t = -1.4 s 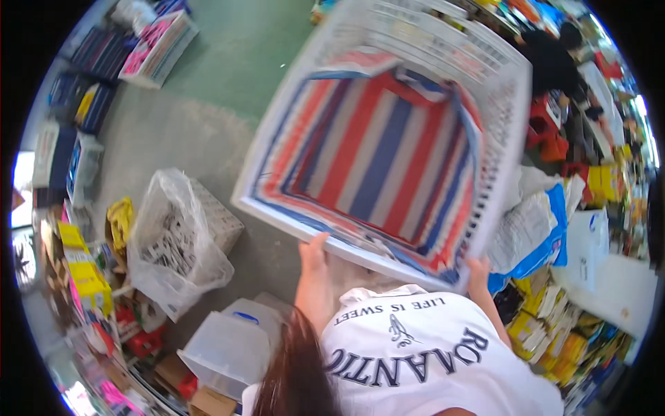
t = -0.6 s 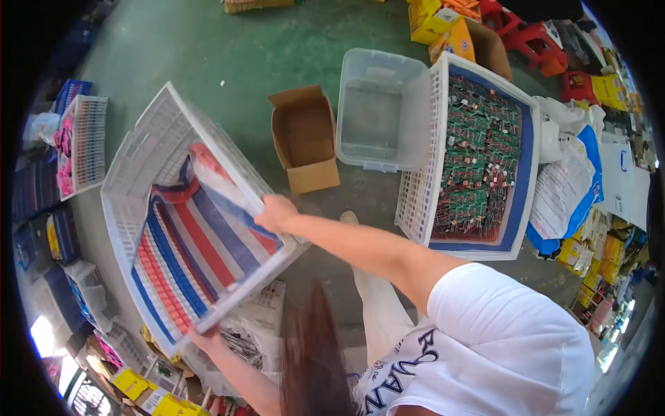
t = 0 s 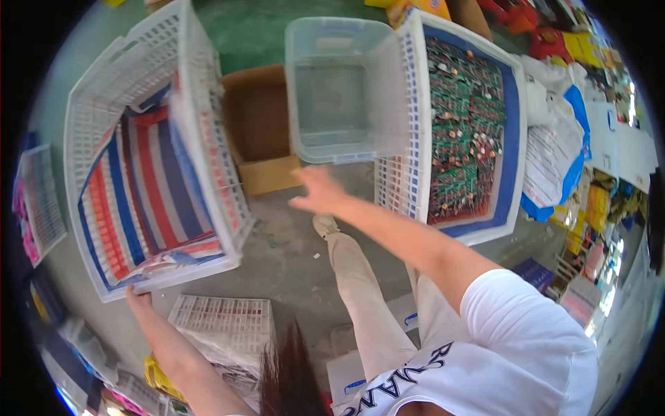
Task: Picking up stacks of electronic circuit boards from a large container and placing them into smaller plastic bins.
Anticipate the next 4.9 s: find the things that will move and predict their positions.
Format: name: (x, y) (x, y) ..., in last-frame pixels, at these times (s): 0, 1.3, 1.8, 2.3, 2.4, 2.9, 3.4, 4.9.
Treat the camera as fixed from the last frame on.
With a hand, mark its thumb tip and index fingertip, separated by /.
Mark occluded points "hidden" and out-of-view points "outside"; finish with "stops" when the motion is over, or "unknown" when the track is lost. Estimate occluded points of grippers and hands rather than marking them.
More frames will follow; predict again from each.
white slatted basket with striped liner: (158, 166) (220, 155) stops
clear plastic bin with blue latches: (345, 89) (319, 222) (344, 227) stops
stack of green wired circuit boards: hidden (447, 193) (447, 197) (462, 189) (463, 194) (455, 207) (449, 211) (465, 255)
left hand: (126, 281)/(131, 275) (322, 288)/(317, 287) (385, 288)/(376, 284) (478, 233)/(471, 229) (473, 222)/(464, 220) (460, 220)/(456, 218) (453, 224)/(453, 222) (469, 251)/(465, 244)
right hand: (296, 203)/(297, 171) (466, 179)/(465, 161) (476, 192)/(471, 181) (482, 183)/(471, 176) (483, 183)/(470, 176) (478, 177)/(474, 178) (485, 184)/(488, 186) (475, 238)/(461, 236)

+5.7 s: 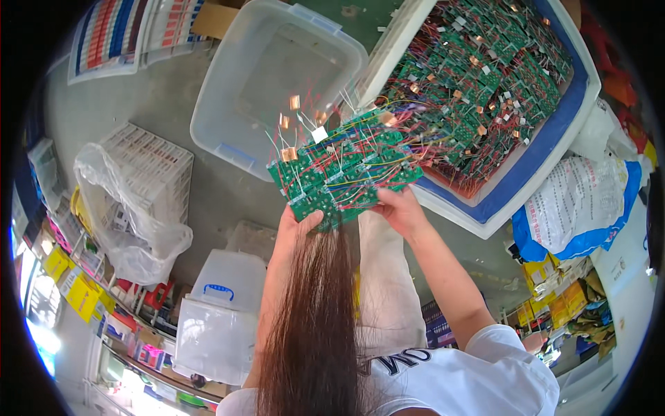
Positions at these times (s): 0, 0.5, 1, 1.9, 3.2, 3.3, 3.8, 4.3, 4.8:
stack of green wired circuit boards: (345, 172) (303, 181) (271, 183) (260, 127) (275, 94) (270, 95) (273, 91) (271, 93) (246, 90)
left hand: (322, 211)/(315, 191) (283, 214)/(273, 191) (257, 217)/(251, 200) (243, 140)/(240, 134) (267, 105)/(264, 106) (269, 106)/(266, 108) (262, 105)/(257, 109) (262, 107)/(254, 114) (262, 104)/(239, 100)
right hand: (380, 189)/(375, 175) (333, 180)/(330, 171) (289, 181)/(286, 175) (273, 105)/(274, 88) (280, 75)/(280, 59) (273, 69)/(267, 55) (280, 106)/(265, 101) (288, 74)/(288, 57) (262, 85)/(266, 71)

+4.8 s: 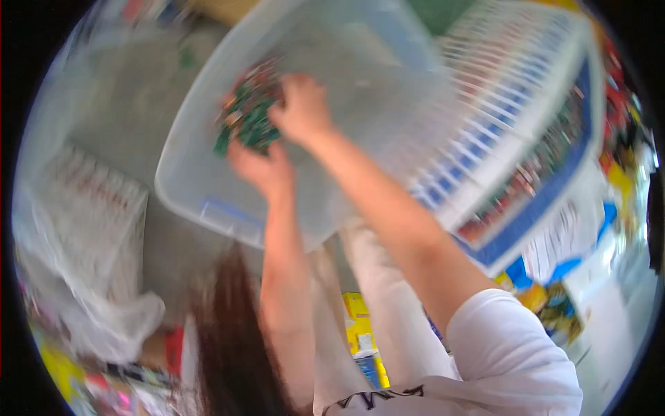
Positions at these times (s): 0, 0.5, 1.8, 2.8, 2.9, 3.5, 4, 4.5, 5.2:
stack of green wired circuit boards: hidden (492, 198) (492, 220) (440, 201) (400, 175) (254, 160) (221, 142) (272, 154) (284, 123)
left hand: (275, 139)/(237, 127) (487, 230)/(477, 219) (474, 292)/(461, 264) (401, 303)/(374, 238) (357, 261)/(324, 225) (248, 278)/(213, 216) (201, 249)/(186, 231) (230, 188)/(232, 179) (254, 145)/(255, 140)
right hand: (277, 107)/(285, 84) (497, 210)/(500, 203) (515, 234)/(495, 206) (483, 211)/(467, 178) (438, 193)/(427, 166) (301, 153)/(271, 124) (268, 129)/(235, 116) (319, 103)/(305, 87) (305, 91)/(307, 79)

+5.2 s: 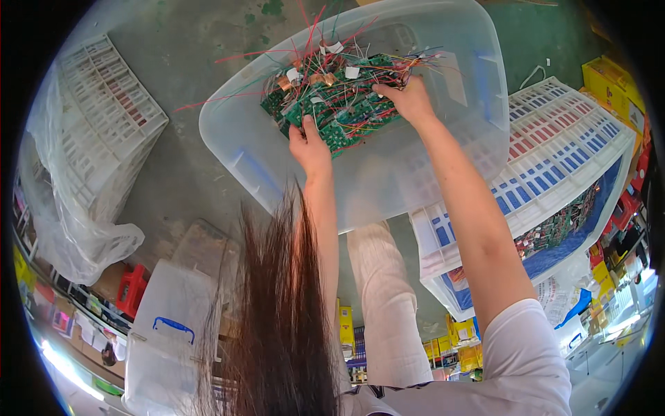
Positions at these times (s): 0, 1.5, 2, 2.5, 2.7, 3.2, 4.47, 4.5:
stack of green wired circuit boards: (343, 109) (319, 91) (318, 85) (307, 86) (316, 92) (319, 82) stops
stack of green wired circuit boards: (518, 199) (518, 199) (518, 199) (518, 199) (518, 199) (518, 199) (510, 235) (510, 236)
left hand: (306, 117)/(307, 113) (282, 104)/(281, 109) (295, 102)/(290, 105) (292, 123)/(279, 113) (325, 143)/(317, 129) (489, 244)/(483, 235) (503, 290)/(503, 259) (507, 290)/(507, 263)
right hand: (375, 89)/(379, 79) (326, 117)/(315, 89) (310, 120)/(297, 100) (348, 166)/(334, 135) (493, 254)/(505, 236) (514, 228)/(511, 230) (491, 264)/(485, 249) (485, 268)/(479, 251)

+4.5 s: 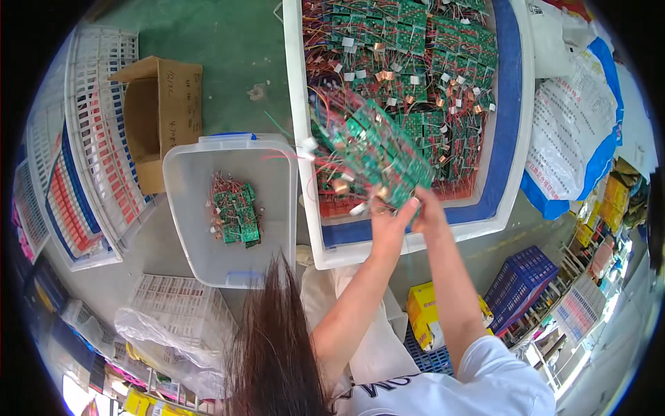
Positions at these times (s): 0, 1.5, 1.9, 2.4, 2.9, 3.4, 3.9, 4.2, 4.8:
stack of green wired circuit boards: (378, 151) (227, 293) (226, 293) (227, 283) (222, 266) (219, 274) (253, 288) (250, 272) (248, 239)
left hand: (415, 201)/(392, 177) (226, 324)/(215, 308) (216, 315)/(211, 303) (208, 299)/(210, 276) (229, 279)/(224, 273) (221, 299)/(221, 283) (214, 304)/(246, 290) (231, 292)/(239, 281) (227, 263)/(231, 253)
right hand: (415, 187)/(406, 176) (241, 270)/(229, 247) (229, 269)/(221, 253) (222, 288)/(207, 266) (217, 271)/(210, 255) (214, 268)/(213, 261) (243, 288)/(246, 282) (205, 259)/(182, 240) (234, 217)/(235, 209)

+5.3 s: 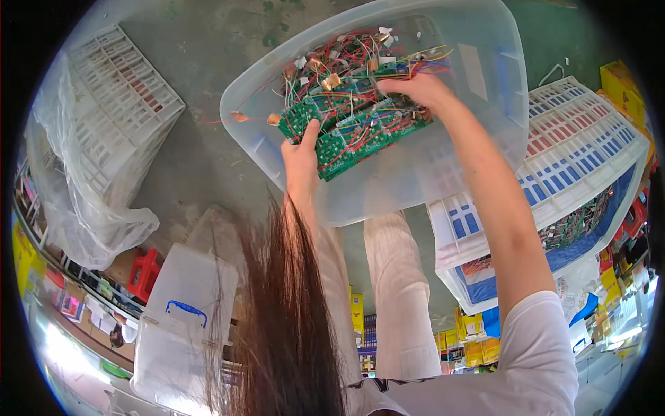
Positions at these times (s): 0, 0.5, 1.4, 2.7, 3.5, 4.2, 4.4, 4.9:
stack of green wired circuit boards: (355, 120) (345, 113) (337, 89) (337, 81) (337, 82) (334, 90) stops
left hand: (313, 121)/(314, 117) (308, 112)/(308, 109) (309, 90)/(308, 87) (308, 90)/(303, 93) (320, 109)/(304, 102) (323, 116)/(309, 118) (323, 119)/(308, 119) (317, 115)/(305, 117)
right hand: (379, 86)/(379, 75) (367, 84)/(367, 76) (362, 71)/(377, 49) (325, 97)/(314, 73) (334, 97)/(322, 75) (333, 98)/(328, 69) (338, 100)/(332, 69) (358, 101)/(368, 100)

